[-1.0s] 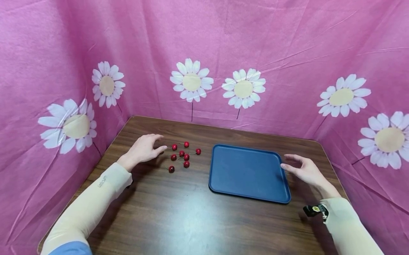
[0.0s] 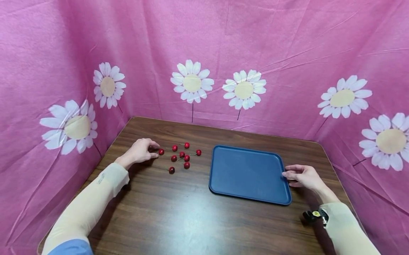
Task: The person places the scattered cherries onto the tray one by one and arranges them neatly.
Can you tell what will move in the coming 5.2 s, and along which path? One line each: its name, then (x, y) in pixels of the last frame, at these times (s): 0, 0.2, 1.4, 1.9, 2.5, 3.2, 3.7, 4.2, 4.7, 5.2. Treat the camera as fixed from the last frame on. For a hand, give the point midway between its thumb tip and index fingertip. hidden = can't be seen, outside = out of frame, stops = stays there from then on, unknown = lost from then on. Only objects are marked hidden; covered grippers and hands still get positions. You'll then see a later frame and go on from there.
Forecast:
red cherry: (161, 152) (161, 151) (168, 148) (183, 147) (203, 146) (234, 152) (254, 154) (265, 159) (265, 162) (266, 163)
left hand: (161, 152) (161, 152) (167, 150) (183, 149) (204, 148) (237, 154) (256, 156) (267, 160) (268, 164) (268, 164)

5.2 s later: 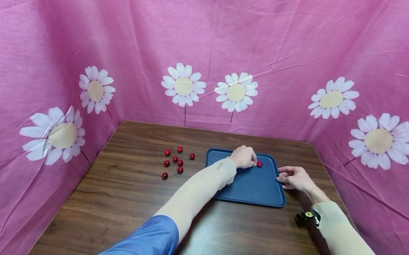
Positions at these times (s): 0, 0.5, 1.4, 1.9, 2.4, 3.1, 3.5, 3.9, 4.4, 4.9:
left hand: (262, 166) (261, 165) (255, 166) (245, 169) (222, 163) (192, 157) (176, 159) (165, 162) (167, 166) (168, 166)

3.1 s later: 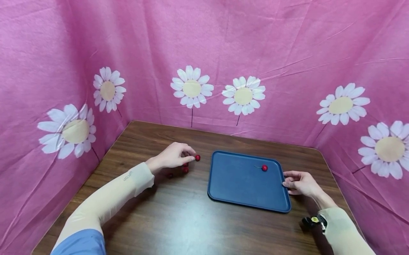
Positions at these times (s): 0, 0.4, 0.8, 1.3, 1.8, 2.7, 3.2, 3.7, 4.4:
red cherry: (173, 163) (173, 163) (173, 163) (172, 163) (173, 165) (175, 165) (175, 166) (176, 166) (187, 157)
left hand: (198, 158) (182, 159) (172, 162) (173, 165) (174, 166) (174, 167) (179, 170) (179, 169) (191, 161)

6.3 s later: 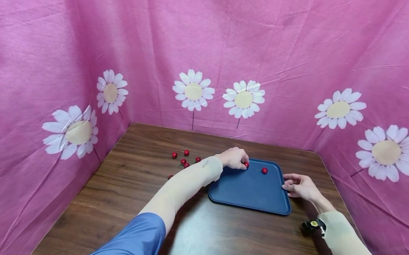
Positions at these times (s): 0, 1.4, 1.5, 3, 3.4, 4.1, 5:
left hand: (253, 168) (255, 171) (255, 171) (227, 162) (208, 159) (179, 155) (176, 158)

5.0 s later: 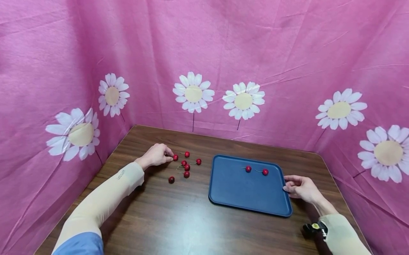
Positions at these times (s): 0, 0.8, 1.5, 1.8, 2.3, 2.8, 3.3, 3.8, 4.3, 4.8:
red cherry: (175, 157) (176, 155) (187, 155) (197, 155) (212, 156) (227, 159) (233, 167) stops
left hand: (176, 159) (175, 158) (186, 158) (197, 158) (212, 158) (227, 161) (232, 167) stops

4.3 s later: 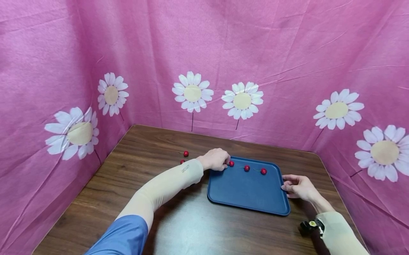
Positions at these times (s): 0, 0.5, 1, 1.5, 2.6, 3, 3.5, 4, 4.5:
left hand: (231, 167) (230, 166) (230, 168) (230, 168) (211, 156) (194, 154) (172, 169) (171, 180) (173, 180)

